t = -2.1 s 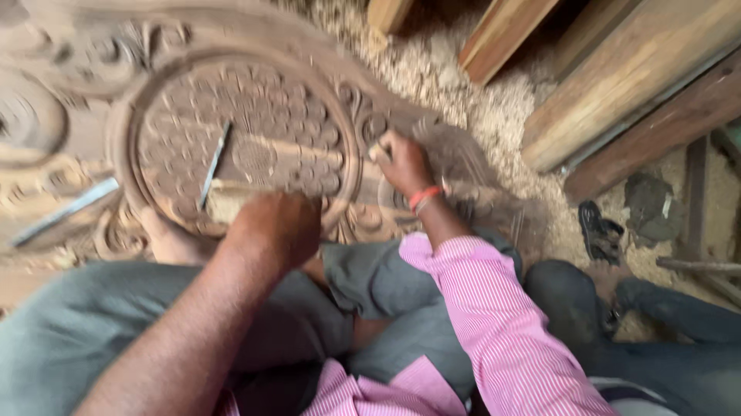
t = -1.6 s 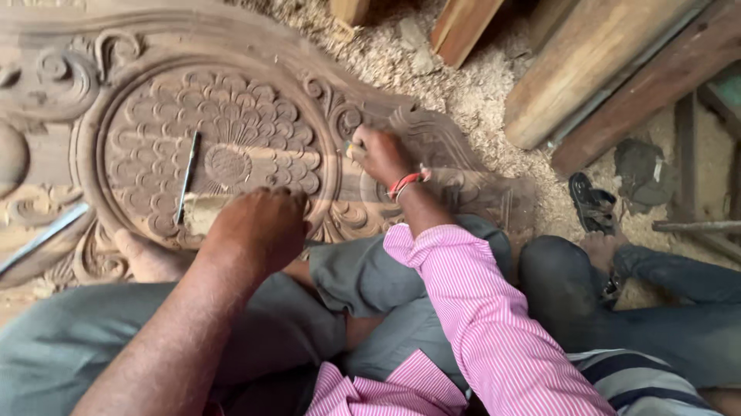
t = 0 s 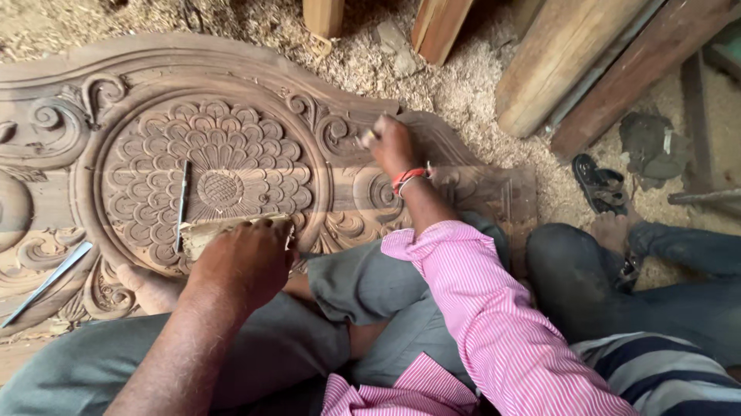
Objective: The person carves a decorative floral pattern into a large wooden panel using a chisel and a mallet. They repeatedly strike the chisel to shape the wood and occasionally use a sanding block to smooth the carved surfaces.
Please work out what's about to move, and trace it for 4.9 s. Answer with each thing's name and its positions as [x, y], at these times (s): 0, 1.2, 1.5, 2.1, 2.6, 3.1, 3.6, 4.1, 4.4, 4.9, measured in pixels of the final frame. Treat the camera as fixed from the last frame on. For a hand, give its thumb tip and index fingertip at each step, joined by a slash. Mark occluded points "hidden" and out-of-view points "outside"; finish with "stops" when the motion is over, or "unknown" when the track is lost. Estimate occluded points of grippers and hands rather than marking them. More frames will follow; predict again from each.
small folded sandpaper piece: [369, 138] [371, 124] [379, 131] [414, 132] [467, 111] [430, 124] [378, 152] [386, 155] [403, 157] [414, 162]
left hand: [291, 245]/[276, 239] [298, 258]/[283, 243] [303, 262]/[287, 243] [324, 204]/[296, 176] [361, 273]/[350, 274] [162, 330]/[110, 322] [280, 293]/[259, 281] [295, 284]/[275, 267] [293, 289]/[273, 273] [294, 283]/[279, 265]
right hand: [361, 140]/[368, 135] [370, 138]/[377, 130] [373, 141]/[382, 135] [407, 121]/[410, 121] [464, 106]/[470, 105] [431, 110]/[434, 107] [381, 154]/[385, 147] [396, 144]/[391, 130] [406, 159]/[406, 151] [419, 167]/[419, 157]

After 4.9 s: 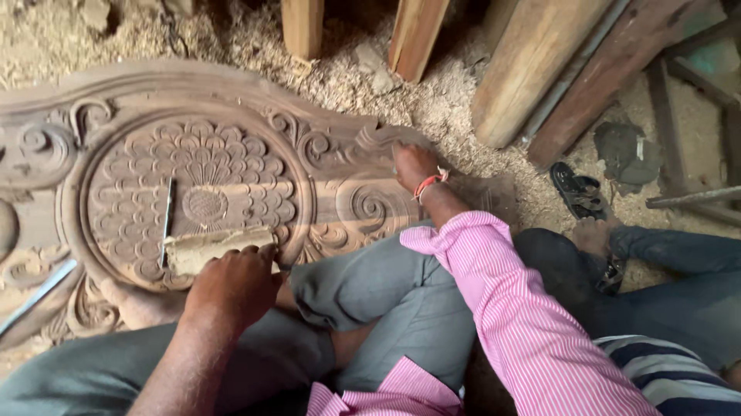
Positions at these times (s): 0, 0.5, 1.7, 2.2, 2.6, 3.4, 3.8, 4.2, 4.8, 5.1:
small folded sandpaper piece: [396, 155] [406, 160] hidden [386, 146] [365, 151] [339, 145] [312, 143] [326, 124] [307, 142] [332, 136]
right hand: [401, 160]/[401, 150] [409, 159]/[410, 151] [408, 168]/[416, 165] [379, 147]/[387, 137] [374, 148]/[374, 144] [333, 134]/[336, 127] [306, 142]/[310, 125] [321, 132]/[325, 116] [313, 139]/[304, 121] [338, 140]/[331, 127]

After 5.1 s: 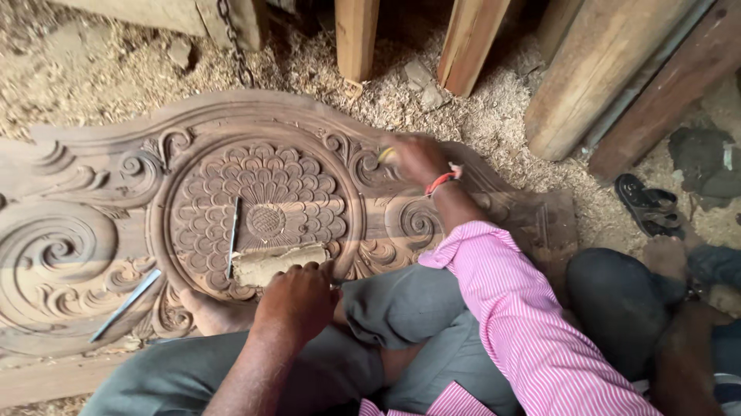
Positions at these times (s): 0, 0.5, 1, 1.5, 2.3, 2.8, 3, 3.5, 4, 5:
small folded sandpaper piece: [387, 154] [394, 143] [445, 162] [365, 243] [126, 188] [115, 216] [121, 216] [146, 229] [337, 234] [246, 141]
left hand: [339, 293]/[325, 275] [337, 290]/[323, 271] [351, 291]/[340, 281] [375, 258]/[358, 237] [136, 185]/[115, 210] [116, 209]/[98, 221] [122, 213]/[106, 222] [149, 227]/[133, 232] [338, 267]/[343, 246] [233, 141]/[242, 141]
right hand: [392, 158]/[386, 145] [406, 157]/[404, 135] [442, 146]/[436, 141] [351, 235]/[347, 246] [347, 192]/[338, 197] [331, 198]/[324, 200] [325, 200]/[319, 202] [323, 206]/[318, 208] [326, 250]/[320, 247] [334, 242]/[327, 221]

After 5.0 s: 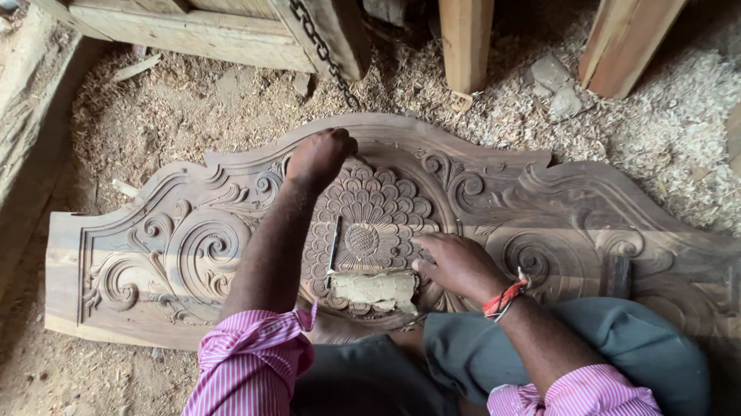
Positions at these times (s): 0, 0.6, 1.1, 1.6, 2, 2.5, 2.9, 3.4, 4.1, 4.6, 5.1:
small folded sandpaper piece: [352, 150] [323, 179] [301, 201] hidden hidden hidden hidden hidden hidden [373, 287] [385, 291]
large torn tan sandpaper sheet: [374, 290] [374, 290] [374, 290] [374, 290] [374, 290] [374, 290] [374, 290] [374, 290] [554, 161] [578, 144] [578, 144]
left hand: [340, 152]/[349, 151] [340, 148]/[346, 146] [298, 203]/[292, 197] [302, 264]/[284, 264] [315, 198]/[293, 199] [330, 152]/[334, 151] [317, 208]/[295, 210] [301, 251]/[289, 261] [333, 258]/[322, 255] [322, 265]/[312, 232] [271, 248]/[266, 222]
right hand: [416, 266]/[416, 239] [418, 266]/[417, 239] [418, 272]/[417, 244] [421, 276]/[417, 248] [424, 278]/[420, 248] [421, 271]/[416, 242] [433, 262]/[429, 235] [457, 224]/[458, 203] [524, 205]/[549, 178] [366, 294]/[379, 284] [391, 286]/[387, 279]

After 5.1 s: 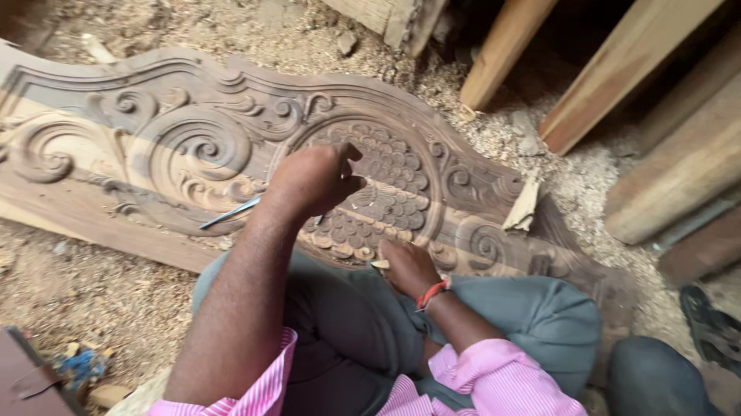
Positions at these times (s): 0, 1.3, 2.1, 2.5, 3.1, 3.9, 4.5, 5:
small folded sandpaper piece: [381, 265] hidden hidden hidden [418, 221] [498, 197] [450, 208] [441, 227]
left hand: [361, 182]/[355, 160] [314, 76]/[307, 60] [321, 80]/[323, 90] [324, 85]/[330, 84] [355, 126]/[348, 113] [420, 264]/[403, 255] [412, 240]/[407, 215] [408, 246]/[400, 226]
right hand: [387, 262]/[388, 254] [301, 189]/[310, 183] [297, 200]/[307, 188] [287, 220]/[296, 200] [427, 233]/[414, 212] [504, 193]/[499, 192] [448, 206]/[453, 191] [442, 223]/[441, 220]

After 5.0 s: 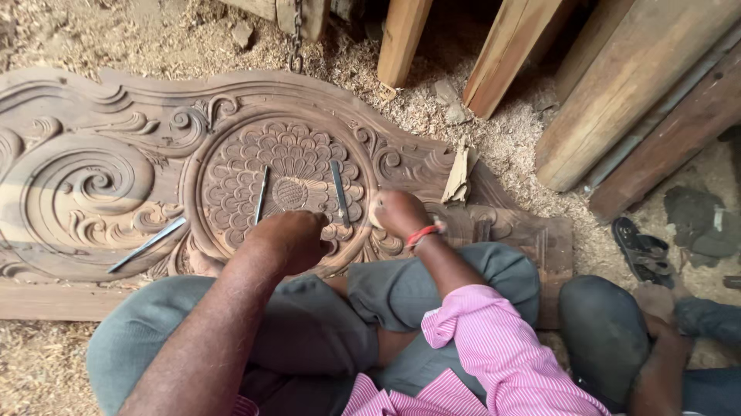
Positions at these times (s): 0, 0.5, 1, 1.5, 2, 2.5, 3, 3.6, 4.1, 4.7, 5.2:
small folded sandpaper piece: [375, 213] [377, 192] [361, 211] [374, 188] [383, 201] [370, 235] [361, 196] [350, 151] [350, 149] [387, 199] hidden
left hand: [332, 248]/[322, 227] [374, 203]/[382, 200] [367, 217]/[351, 224] [374, 186]/[363, 189] [384, 198]/[373, 200] [371, 241]/[360, 229] [343, 264]/[350, 252] [348, 148]/[339, 154] [344, 145]/[340, 150] [398, 208]/[387, 209] [351, 267]/[346, 254]
right hand: [375, 208]/[374, 205] [392, 190]/[377, 180] [477, 148]/[472, 135] [498, 147]/[490, 139] [500, 145]/[493, 137] [503, 149]/[496, 142] [504, 147]/[498, 141] [493, 149]/[488, 143] [495, 149]/[488, 141] [489, 149]/[485, 143] [479, 160]/[474, 154]

